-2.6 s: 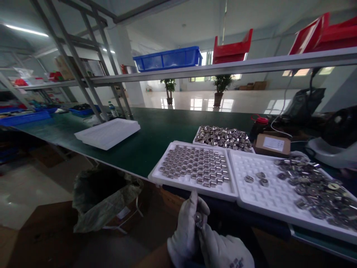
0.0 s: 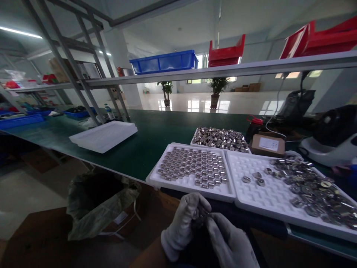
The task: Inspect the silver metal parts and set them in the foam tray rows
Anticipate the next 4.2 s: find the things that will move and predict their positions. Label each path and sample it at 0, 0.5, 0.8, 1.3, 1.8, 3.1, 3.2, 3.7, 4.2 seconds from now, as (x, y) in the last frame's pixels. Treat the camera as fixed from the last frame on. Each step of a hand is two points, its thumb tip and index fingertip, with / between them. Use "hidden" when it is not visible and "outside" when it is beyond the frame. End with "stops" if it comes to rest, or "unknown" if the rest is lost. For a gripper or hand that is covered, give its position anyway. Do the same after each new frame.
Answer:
silver metal cylindrical part: hidden hidden hidden hidden hidden (191, 172) (196, 185) (201, 210) (202, 218)
left hand: (195, 192)/(208, 211) (185, 193)/(202, 215) (189, 193)/(206, 207) (198, 188)/(220, 208) (183, 197)/(204, 219) (201, 179)/(204, 172) (203, 185)/(209, 181) (191, 183)/(213, 210) (189, 190)/(206, 214)
right hand: (207, 219)/(201, 224) (205, 233)/(200, 226) (205, 230)/(200, 225) (210, 221)/(202, 208) (202, 230)/(197, 223) (229, 207)/(225, 199) (222, 210)/(216, 203) (214, 218)/(208, 223) (204, 228)/(202, 227)

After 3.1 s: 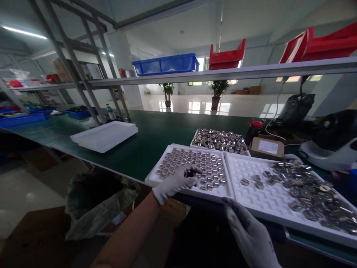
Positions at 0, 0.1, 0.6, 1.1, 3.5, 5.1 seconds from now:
silver metal cylindrical part: (190, 173) (195, 186) (199, 212) (199, 219) hidden hidden
silver metal cylindrical part: hidden hidden hidden hidden (204, 176) (204, 216)
left hand: (199, 181)/(202, 174) (202, 186)/(207, 183) (190, 185)/(210, 212) (188, 191)/(204, 216) (204, 183)/(205, 178) (199, 194)/(219, 205)
right hand: (227, 209)/(223, 201) (220, 212)/(215, 205) (212, 220)/(206, 225) (201, 229)/(200, 229) (245, 199)/(242, 190) (207, 226)/(200, 209)

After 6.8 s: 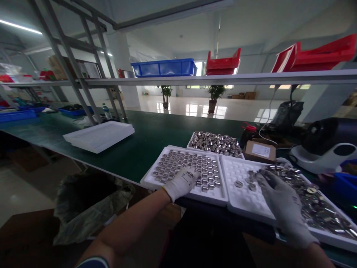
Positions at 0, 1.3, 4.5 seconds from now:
left hand: (196, 183)/(200, 179) (191, 190)/(207, 222) (190, 189)/(206, 208)
right hand: (256, 175)/(258, 173) (205, 235)/(202, 235) unknown

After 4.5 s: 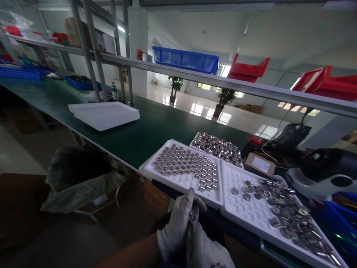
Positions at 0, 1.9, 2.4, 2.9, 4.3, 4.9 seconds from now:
silver metal cylindrical part: hidden (206, 187) (202, 193) (193, 214) (188, 213) hidden
left hand: (192, 185)/(203, 207) (203, 192)/(209, 188) (207, 184)/(211, 183) (189, 185)/(198, 208) (184, 189)/(196, 210) (199, 178)/(204, 175)

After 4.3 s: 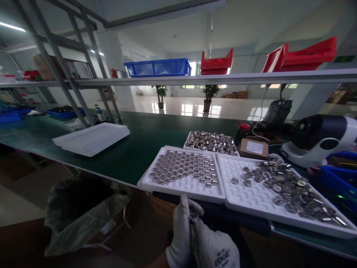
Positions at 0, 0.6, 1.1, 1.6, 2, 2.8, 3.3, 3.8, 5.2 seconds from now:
silver metal cylindrical part: hidden hidden (198, 182) (198, 215) (197, 211) (196, 219) (209, 208) hidden hidden
left hand: (182, 194)/(199, 212) (197, 178)/(202, 174) (206, 186)/(204, 187) (184, 188)/(200, 205) (190, 188)/(200, 191) (181, 195)/(201, 215) (205, 188)/(217, 193) (204, 184)/(208, 179) (188, 190)/(206, 219)
right hand: (196, 229)/(193, 225) (246, 168)/(248, 169) (226, 196)/(220, 198) (204, 224)/(196, 221) (200, 222)/(199, 212) (202, 226)/(194, 221) (210, 214)/(205, 200) (257, 179)/(262, 176) (211, 233)/(202, 220)

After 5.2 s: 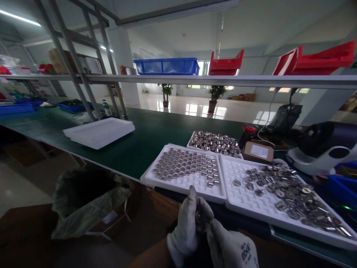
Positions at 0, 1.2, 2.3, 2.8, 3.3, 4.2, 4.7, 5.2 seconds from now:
silver metal cylindrical part: hidden hidden (212, 181) (200, 207) (197, 214) (199, 212) (204, 204) hidden
left hand: (191, 186)/(207, 216) (186, 192)/(205, 215) (212, 188)/(215, 183) (195, 184)/(213, 205) (187, 187)/(201, 212) (189, 188)/(206, 207) (197, 187)/(211, 197) (206, 176)/(209, 173)
right hand: (211, 229)/(203, 216) (199, 229)/(197, 222) (259, 197)/(256, 192) (211, 214)/(205, 213) (199, 227)/(196, 219) (207, 218)/(199, 218) (205, 216)/(202, 201) (259, 166)/(259, 170)

